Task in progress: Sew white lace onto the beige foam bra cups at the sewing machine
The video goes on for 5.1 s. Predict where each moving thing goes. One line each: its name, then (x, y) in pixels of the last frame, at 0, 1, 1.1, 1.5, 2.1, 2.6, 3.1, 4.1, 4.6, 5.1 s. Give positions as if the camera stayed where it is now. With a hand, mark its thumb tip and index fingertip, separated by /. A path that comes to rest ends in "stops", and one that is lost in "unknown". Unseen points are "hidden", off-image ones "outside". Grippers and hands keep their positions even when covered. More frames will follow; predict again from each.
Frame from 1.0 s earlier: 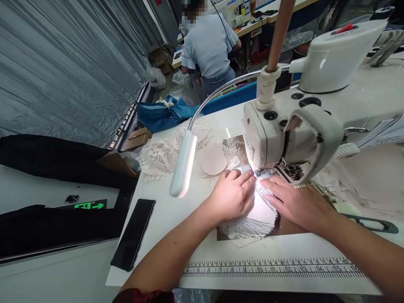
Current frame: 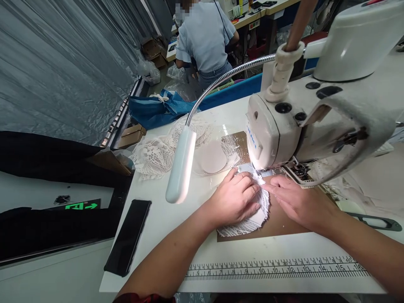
beige foam bra cup with white lace: (247, 207) (245, 200) (244, 200) (244, 195) (241, 186) (239, 180) (238, 176) stops
left hand: (261, 205)/(260, 190) (255, 195)/(262, 185) (255, 195)/(262, 184) (253, 193)/(260, 183) (253, 188)/(258, 176) (255, 196)/(257, 182) (254, 196)/(250, 193) (256, 202)/(260, 184) (253, 200)/(259, 190) (252, 200)/(262, 193)
right hand: (281, 191)/(260, 185) (279, 190)/(261, 181) (279, 189)/(261, 179) (277, 189)/(259, 181) (275, 190)/(259, 184) (277, 189)/(259, 181) (279, 193)/(260, 184) (283, 192)/(261, 184) (285, 200)/(261, 195) (287, 200)/(264, 200)

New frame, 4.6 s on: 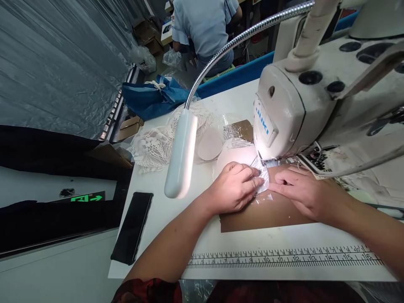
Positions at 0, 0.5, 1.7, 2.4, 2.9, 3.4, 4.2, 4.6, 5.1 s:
beige foam bra cup with white lace: (241, 165) (241, 166) (241, 165) (235, 158) (231, 155) (246, 183) (243, 178) (241, 174) (229, 158)
left hand: (258, 191)/(264, 180) (256, 191)/(266, 184) (258, 187)/(265, 176) (253, 179)/(262, 171) (252, 177)/(259, 164) (265, 194)/(259, 181) (266, 191)/(268, 176) (262, 186)/(265, 172) (245, 173)/(253, 163)
right hand: (291, 190)/(266, 186) (293, 191)/(269, 190) (291, 190)/(270, 190) (288, 175)/(273, 176) (289, 181)/(267, 173) (291, 185)/(275, 182) (288, 195)/(277, 196) (288, 190)/(274, 189) (283, 177)/(266, 168)

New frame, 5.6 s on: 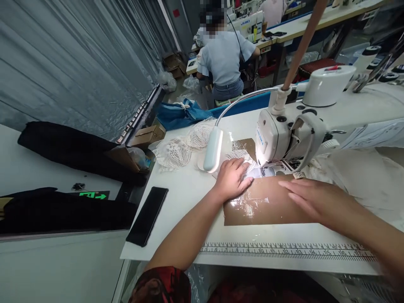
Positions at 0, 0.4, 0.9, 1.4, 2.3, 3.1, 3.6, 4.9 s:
beige foam bra cup with white lace: (232, 163) (252, 202) (253, 210) (251, 218) (253, 221) (254, 221) (253, 221) (255, 224)
dark metal thread snips: (338, 211) (331, 213) (341, 215) (277, 195) (274, 199) (275, 198) (273, 199) (269, 193)
left hand: (252, 178)/(250, 165) (262, 226)/(267, 223) (255, 196)/(252, 176) (259, 199)/(255, 199) (263, 202)/(264, 206) (263, 202)/(264, 200) (263, 202)/(265, 202) (268, 206)/(262, 210)

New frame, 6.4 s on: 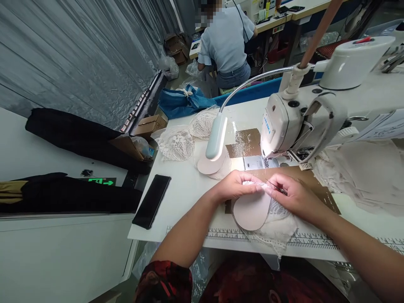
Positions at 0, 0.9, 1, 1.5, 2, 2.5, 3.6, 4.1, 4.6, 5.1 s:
beige foam bra cup with white lace: (260, 210) (258, 195) (256, 192) (251, 183) (248, 173) (249, 176) (264, 214) (265, 217) (264, 212) (290, 218)
beige foam bra cup with white lace: (212, 163) (212, 163) (212, 163) (212, 163) (212, 163) (212, 163) (212, 163) (212, 163) (226, 170) (234, 188)
dark metal thread snips: (278, 189) (275, 182) (274, 181) (276, 185) (273, 183) (280, 179) (276, 185) (275, 191) (278, 193) (283, 185)
left hand: (263, 190)/(262, 190) (266, 184)/(264, 168) (265, 181)/(263, 166) (256, 175)/(264, 167) (256, 175)/(263, 165) (255, 178)/(258, 165) (263, 189)/(261, 198) (267, 195)/(266, 198) (242, 174)/(241, 172) (236, 169)/(228, 176)
right hand: (267, 187)/(278, 193) (277, 181)/(267, 177) (277, 180)/(267, 175) (280, 181)/(269, 178) (279, 180)/(265, 169) (277, 177)/(268, 170) (277, 188)/(266, 183) (267, 191)/(262, 193) (271, 195)/(261, 182) (276, 188)/(268, 185)

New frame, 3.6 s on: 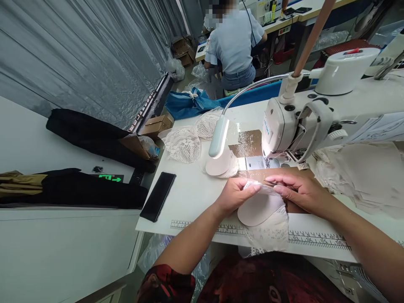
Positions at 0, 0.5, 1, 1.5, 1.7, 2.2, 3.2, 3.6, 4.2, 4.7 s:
beige foam bra cup with white lace: (263, 210) (263, 213) (263, 209) (288, 216) (287, 218) (283, 216) (283, 215) (288, 224) (286, 222) (286, 220)
beige foam bra cup with white lace: (220, 164) (220, 164) (228, 169) (235, 187) (239, 191) (243, 204) (245, 207) (241, 206) (242, 204) (241, 200)
dark metal thread snips: (275, 183) (274, 189) (277, 192) (282, 184) (262, 178) (264, 176) (262, 180) (265, 188) (264, 180) (258, 177)
left hand: (262, 187)/(260, 196) (265, 192)/(266, 196) (243, 172)/(242, 171) (238, 168)/(230, 174) (238, 170)/(236, 172) (255, 188)/(246, 187) (258, 188)/(257, 190) (236, 192)/(236, 188) (252, 188)/(249, 184) (252, 181)/(253, 180)
right hand: (275, 187)/(266, 182) (266, 189)/(261, 191) (270, 193)/(261, 181) (275, 186)/(268, 184) (251, 183)/(248, 179) (253, 178)/(254, 184) (257, 180)/(256, 184) (256, 185)/(262, 196) (253, 181)/(249, 184) (257, 180)/(253, 177)

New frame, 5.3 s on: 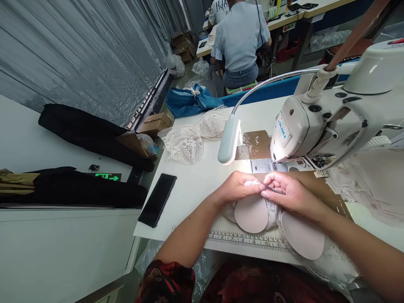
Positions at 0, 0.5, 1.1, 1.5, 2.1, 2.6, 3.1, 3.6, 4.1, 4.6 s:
beige foam bra cup with white lace: (303, 233) (306, 229) (306, 229) (306, 229) (306, 229) (278, 217) (253, 207) (209, 132) (205, 125) (205, 125)
beige foam bra cup with white lace: (252, 211) (267, 187) (264, 184) (259, 177) (257, 172) (254, 167) (223, 196) (167, 149) (184, 146) (184, 146)
dark metal thread snips: (275, 189) (292, 187) (287, 187) (284, 186) (284, 188) (276, 188) (266, 188) (219, 148) (352, 218) outside
left hand: (268, 190)/(267, 191) (261, 170)/(263, 165) (267, 187)/(272, 172) (262, 180)/(272, 168) (263, 180)/(272, 172) (261, 178)/(271, 164) (219, 188)/(222, 182) (187, 155)/(184, 141) (328, 224)/(342, 216) (385, 192)/outside
right hand: (262, 190)/(267, 187) (287, 189)/(278, 187) (293, 185)/(279, 177) (292, 186)/(277, 176) (293, 186)/(276, 174) unknown

